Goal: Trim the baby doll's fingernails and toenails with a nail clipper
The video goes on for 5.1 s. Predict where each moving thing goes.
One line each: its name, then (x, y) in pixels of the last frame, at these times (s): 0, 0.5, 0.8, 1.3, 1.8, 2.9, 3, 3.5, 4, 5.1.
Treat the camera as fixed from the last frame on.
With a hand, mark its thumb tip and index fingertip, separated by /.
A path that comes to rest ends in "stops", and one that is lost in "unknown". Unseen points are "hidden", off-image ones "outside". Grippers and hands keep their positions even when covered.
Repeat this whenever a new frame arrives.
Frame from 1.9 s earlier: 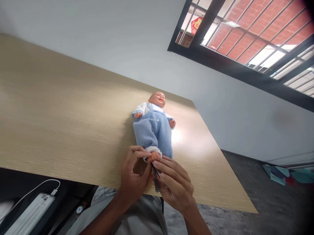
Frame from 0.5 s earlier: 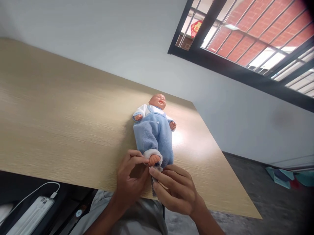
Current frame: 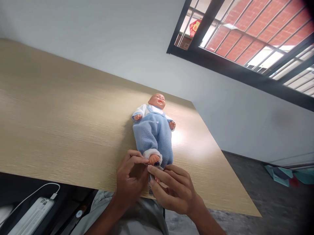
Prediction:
metal nail clipper: (152, 180) (159, 186) (186, 182) (174, 157) (168, 125) (155, 113) (154, 114) (152, 117) (155, 116) (151, 120)
baby doll in blue overalls: (154, 130) (154, 130) (154, 132) (154, 139) (155, 144) (155, 144) (153, 144) stops
left hand: (150, 163)/(150, 163) (152, 164)/(155, 156) (151, 174)/(161, 167) (146, 188)/(149, 196) (134, 140)/(142, 137) (147, 113)/(148, 109) (146, 113)/(148, 108) (144, 113)/(148, 108) (146, 112)/(148, 110) (143, 114)/(147, 110)
right hand: (155, 180)/(150, 188) (164, 182)/(160, 192) (182, 182)/(192, 175) (176, 163)/(175, 153) (165, 130)/(166, 120) (154, 117)/(154, 109) (152, 118)/(153, 110) (148, 122)/(148, 114) (152, 119)/(153, 113) (155, 124)/(145, 117)

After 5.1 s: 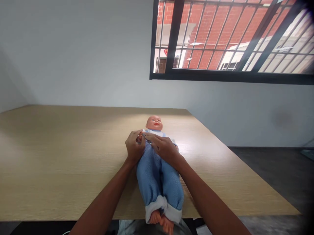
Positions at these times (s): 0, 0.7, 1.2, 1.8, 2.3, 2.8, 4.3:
metal nail clipper: (148, 139) (149, 138) (148, 139) (146, 139) (154, 132) (150, 136) hidden
left hand: (141, 135)/(143, 130) (142, 134)/(143, 131) (142, 133)/(140, 137) (141, 136)/(140, 138) (143, 135)/(140, 137) (142, 135)/(139, 138) (140, 137)/(139, 140)
right hand: (152, 141)/(143, 138) (152, 142)/(148, 132) (147, 141)/(147, 135) (151, 142)/(142, 142) (151, 137)/(153, 128) (150, 132)/(149, 130) unknown

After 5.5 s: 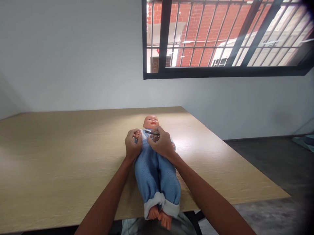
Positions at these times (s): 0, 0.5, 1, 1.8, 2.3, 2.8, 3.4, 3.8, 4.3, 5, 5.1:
metal nail clipper: (152, 133) (148, 131) (145, 132) (145, 132) (144, 132) (143, 131) (170, 126) (181, 136) (178, 140) (177, 136) (177, 136)
left hand: (140, 134)/(141, 131) (141, 133)/(142, 131) (141, 134)/(142, 132) (141, 134)/(142, 132) (141, 133)/(143, 132) (141, 132)/(143, 132) (142, 134)/(141, 140) (162, 142)/(163, 139) (173, 142)/(173, 146) (171, 142)/(171, 142) (171, 143)/(171, 142)
right hand: (147, 133)/(149, 129) (143, 134)/(144, 128) (140, 137)/(140, 130) (139, 137)/(140, 130) (138, 137)/(138, 130) (137, 136)/(136, 130) (165, 130)/(163, 125) (177, 139)/(176, 133) (174, 144)/(173, 138) (173, 135)/(171, 133) (172, 134)/(170, 131)

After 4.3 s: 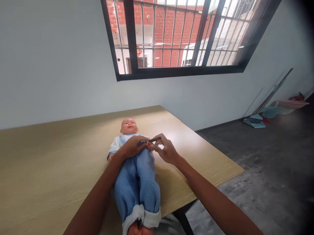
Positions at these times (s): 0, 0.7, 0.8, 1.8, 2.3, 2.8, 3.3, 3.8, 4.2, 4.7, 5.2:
metal nail clipper: (155, 140) (153, 135) (153, 136) (154, 135) (155, 131) (151, 130) (150, 131) (150, 130) (158, 131) (151, 137) (150, 137)
left hand: (150, 142)/(151, 147) (148, 142)/(149, 142) (149, 143)/(149, 142) (151, 143)/(149, 146) (150, 136)/(151, 140) (148, 136)/(150, 141) (149, 136)/(150, 141) (148, 136)/(150, 141) (151, 135)/(153, 140) (148, 138)/(154, 139) (148, 138)/(152, 140)
right hand: (150, 144)/(149, 139) (148, 136)/(147, 133) (148, 135)/(146, 132) (152, 132)/(150, 133) (153, 126)/(150, 127) (147, 130)/(146, 127) (143, 132)/(144, 130) (144, 132)/(144, 128) (151, 133)/(152, 127) (145, 139)/(146, 133) (144, 138)/(145, 132)

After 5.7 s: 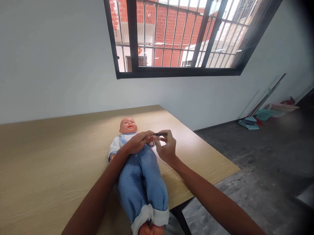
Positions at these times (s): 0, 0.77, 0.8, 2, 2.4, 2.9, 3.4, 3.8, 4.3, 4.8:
metal nail clipper: (159, 134) (150, 136) (150, 136) (153, 145) (152, 147) (146, 140) (149, 137) (161, 144) stops
left hand: (152, 136)/(156, 139) (152, 138)/(155, 139) (153, 139)/(156, 138) (153, 140)/(153, 142) (152, 140)/(154, 142) (153, 143)/(154, 139) (154, 141)/(156, 139) (155, 144)/(154, 146) stops
right hand: (153, 136)/(154, 130) (145, 136)/(147, 131) (144, 135)/(147, 130) (148, 147)/(150, 141) (146, 147)/(147, 141) (143, 141)/(146, 137) (145, 139)/(148, 135) (155, 145)/(156, 139) (155, 146)/(155, 139) (153, 147)/(154, 140)

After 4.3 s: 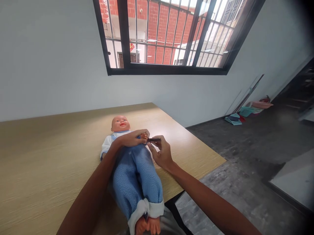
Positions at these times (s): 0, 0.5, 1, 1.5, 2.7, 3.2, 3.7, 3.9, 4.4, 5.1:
metal nail clipper: (154, 140) (153, 141) (152, 141) (151, 141) (171, 163) (179, 169) (163, 227) (160, 226) (156, 224) (149, 231)
baby doll in blue overalls: (132, 161) (132, 160) (132, 160) (133, 161) (130, 164) (129, 160) (128, 156) stops
left hand: (149, 140)/(148, 140) (149, 140)/(147, 141) (147, 140)/(147, 141) (146, 140)/(148, 141) (147, 157)/(155, 151) (152, 214)/(154, 227) (144, 206)/(145, 201) stops
right hand: (148, 143)/(148, 136) (146, 143)/(147, 136) (144, 144)/(145, 137) (144, 144)/(145, 137) (167, 160)/(169, 161) (173, 173)/(174, 168) outside/(158, 219) outside/(155, 217) outside/(146, 219) outside/(144, 231)

